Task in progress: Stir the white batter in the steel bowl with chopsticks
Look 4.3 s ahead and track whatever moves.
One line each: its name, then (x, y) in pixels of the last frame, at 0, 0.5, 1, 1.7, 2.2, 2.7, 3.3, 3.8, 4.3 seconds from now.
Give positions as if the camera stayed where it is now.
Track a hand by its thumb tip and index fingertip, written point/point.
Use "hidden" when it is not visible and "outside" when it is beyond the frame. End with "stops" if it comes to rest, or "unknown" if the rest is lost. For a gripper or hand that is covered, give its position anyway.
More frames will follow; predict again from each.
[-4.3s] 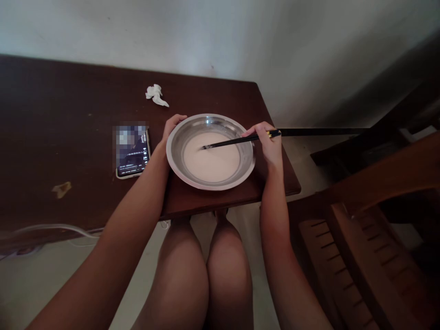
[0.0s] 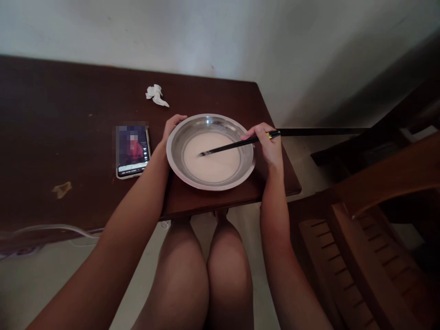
pair of black chopsticks: (241, 144) (246, 139) (250, 141) (247, 139) (247, 144) (239, 144) (248, 144) (239, 146) (244, 139)
right hand: (259, 124)/(251, 138) (265, 120)/(254, 134) (269, 118)/(256, 133) (267, 119)/(254, 133) (263, 121)/(252, 136) (257, 124)/(249, 138) (264, 121)/(254, 136) (257, 125)/(250, 138) (262, 122)/(252, 133)

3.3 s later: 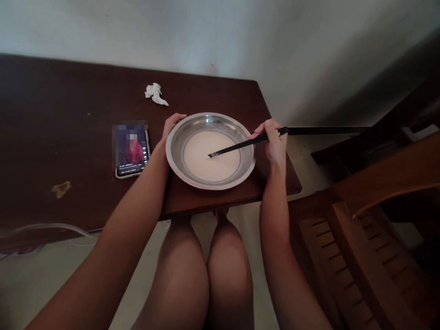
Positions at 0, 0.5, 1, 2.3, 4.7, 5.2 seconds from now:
pair of black chopsticks: (248, 143) (239, 145) (244, 137) (248, 143) (242, 140) (248, 140)

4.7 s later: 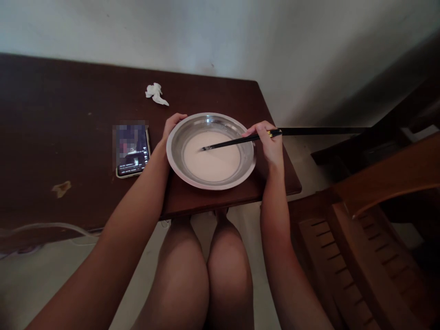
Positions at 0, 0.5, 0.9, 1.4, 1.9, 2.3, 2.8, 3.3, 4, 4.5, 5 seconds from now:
right hand: (259, 122)/(251, 136) (266, 119)/(254, 136) (268, 119)/(255, 136) (270, 120)/(255, 136) (261, 122)/(252, 138) (261, 122)/(253, 138) (265, 119)/(254, 134) (269, 118)/(257, 133) (267, 119)/(255, 134) (269, 118)/(256, 134) (262, 120)/(253, 136)

